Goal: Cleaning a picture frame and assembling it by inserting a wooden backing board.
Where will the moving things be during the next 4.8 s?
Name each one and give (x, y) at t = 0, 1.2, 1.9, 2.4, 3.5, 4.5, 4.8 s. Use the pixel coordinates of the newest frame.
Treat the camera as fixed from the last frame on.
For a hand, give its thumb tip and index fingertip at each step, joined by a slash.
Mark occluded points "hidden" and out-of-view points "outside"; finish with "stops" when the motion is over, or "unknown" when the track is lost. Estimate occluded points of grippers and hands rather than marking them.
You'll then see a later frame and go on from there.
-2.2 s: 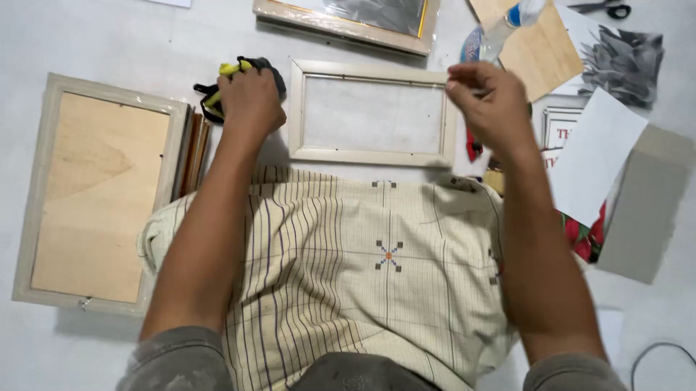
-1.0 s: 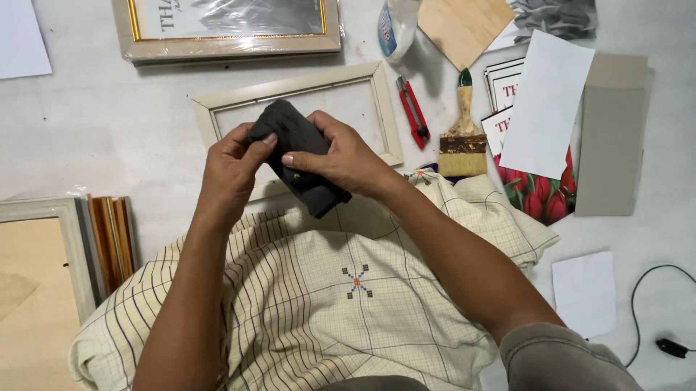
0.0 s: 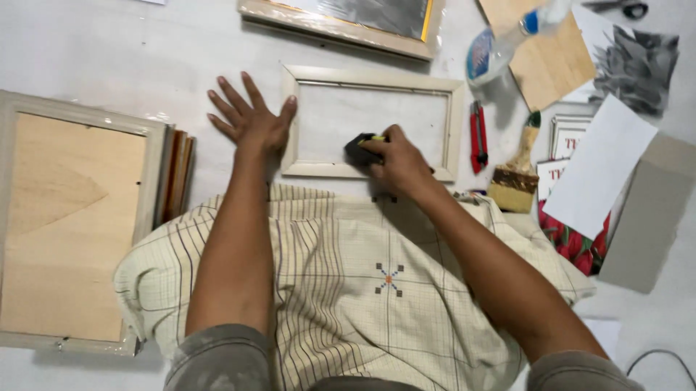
black and yellow cloth: (364, 150) (322, 111) (324, 129) (326, 154) (434, 148) (327, 134) (333, 115)
left hand: (290, 96)/(242, 76) (298, 96)/(251, 76) (301, 99)/(254, 78) (299, 99)/(252, 79) stops
right hand: (375, 169)/(363, 146) (327, 113)/(306, 105) (332, 127)/(301, 115) (323, 159)/(311, 147) (430, 136)/(440, 129) (326, 134)/(308, 123) (332, 127)/(325, 95)

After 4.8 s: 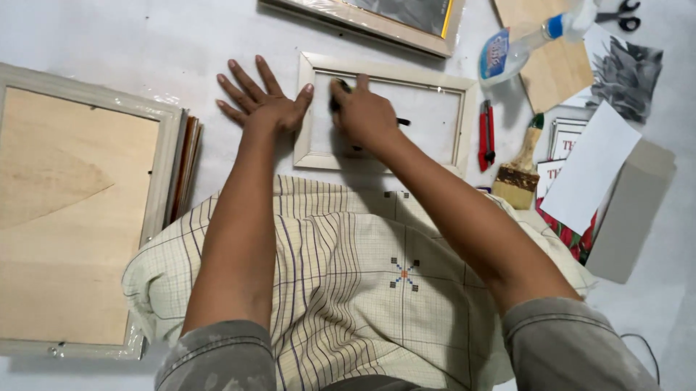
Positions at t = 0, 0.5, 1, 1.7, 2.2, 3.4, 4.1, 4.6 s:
black and yellow cloth: (341, 100) (411, 142) (390, 137) (323, 134) (330, 135) (437, 144) (439, 177) (438, 156)
right hand: (340, 113)/(334, 79) (407, 122)/(415, 122) (390, 125)/(402, 99) (337, 142)/(316, 130) (332, 149)/(321, 132) (440, 128)/(440, 123) (435, 164)/(436, 156) (440, 136)/(446, 138)

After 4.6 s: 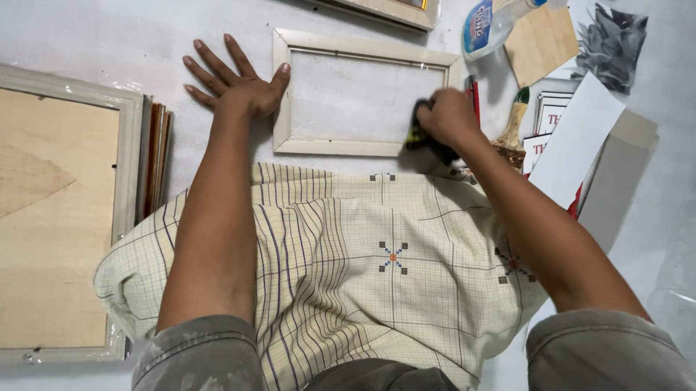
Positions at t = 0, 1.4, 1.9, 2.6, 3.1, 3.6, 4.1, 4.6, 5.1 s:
black and yellow cloth: (424, 133) (310, 135) (399, 118) (328, 123) (372, 138) (399, 134) (302, 109) (395, 117) (361, 160)
right hand: (426, 112)/(432, 115) (297, 134)/(298, 128) (394, 98)/(396, 91) (330, 136)/(314, 118) (375, 121)/(374, 120) (409, 106)/(407, 107) (296, 88)/(302, 86) (410, 87)/(411, 88) (337, 130)/(337, 133)

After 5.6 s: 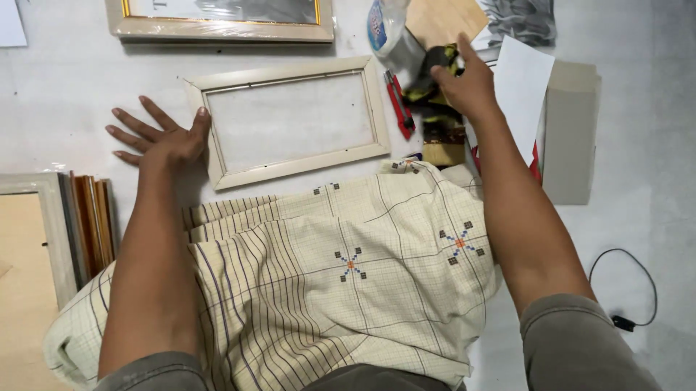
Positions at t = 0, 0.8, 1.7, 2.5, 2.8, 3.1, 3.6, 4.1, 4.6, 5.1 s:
wide wooden paintbrush: (444, 130) (494, 112) (315, 117) (357, 85) (278, 126) (217, 87) (244, 106) (354, 105) (349, 99) (274, 85)
left hand: (204, 108)/(140, 102) (200, 108)/(140, 98) (200, 105)/(139, 94) (202, 108)/(140, 95) (204, 107)/(144, 95) (200, 106)/(142, 95) (203, 103)/(144, 92) (203, 103)/(143, 92) (204, 103)/(144, 90) (194, 97)/(144, 93)
right hand: (437, 74)/(461, 39) (489, 92)/(509, 99) (310, 108)/(317, 111) (357, 85)/(355, 80) (279, 131)/(273, 115) (231, 88)/(223, 92) (237, 100)/(237, 90) (363, 105)/(358, 98) (352, 99)/(345, 100) (272, 71)/(282, 87)

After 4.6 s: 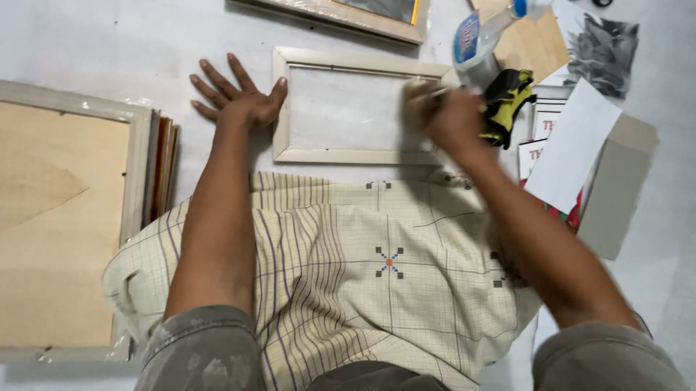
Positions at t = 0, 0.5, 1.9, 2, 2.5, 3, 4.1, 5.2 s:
wide wooden paintbrush: (426, 100) (359, 74) (336, 99) (336, 71) (460, 90) (524, 150) (495, 151) (495, 151)
tulip print card with grey back: (546, 201) (546, 201) (546, 201) (546, 201) (546, 201) (546, 201) (542, 191) (582, 144)
left hand: (282, 79)/(228, 58) (277, 72)/(227, 60) (280, 72)/(226, 60) (278, 72)/(225, 59) (278, 73)/(227, 62) (280, 75)/(226, 64) (275, 77)/(223, 65) (371, 131)/(346, 71)
right hand: (429, 101)/(420, 100) (360, 60)/(366, 77) (331, 90)/(336, 90) (331, 57)/(334, 56) (452, 79)/(459, 85) (536, 105)/(546, 112) (525, 210)/(543, 204) (685, 174)/(673, 163)

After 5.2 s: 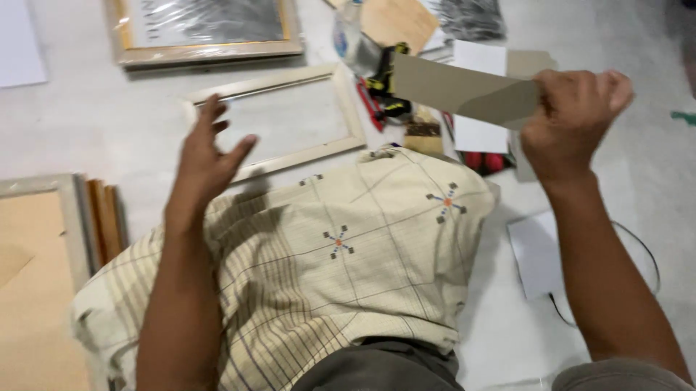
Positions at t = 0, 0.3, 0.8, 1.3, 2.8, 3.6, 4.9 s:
tulip print card with grey back: (470, 93) (278, 115) (246, 103) (251, 115) (256, 110) stops
left hand: (257, 141)/(216, 95) (236, 129)/(211, 90) (190, 120)/(183, 111) (198, 137)/(177, 123) (260, 153)/(235, 103) (264, 148)/(233, 102) (283, 118)/(249, 81)
right hand: (550, 91)/(535, 85) (356, 76)/(335, 72) (327, 90)/(341, 73) (310, 123)/(308, 107) (296, 117)/(292, 71) (293, 120)/(287, 76) (297, 115)/(285, 77)

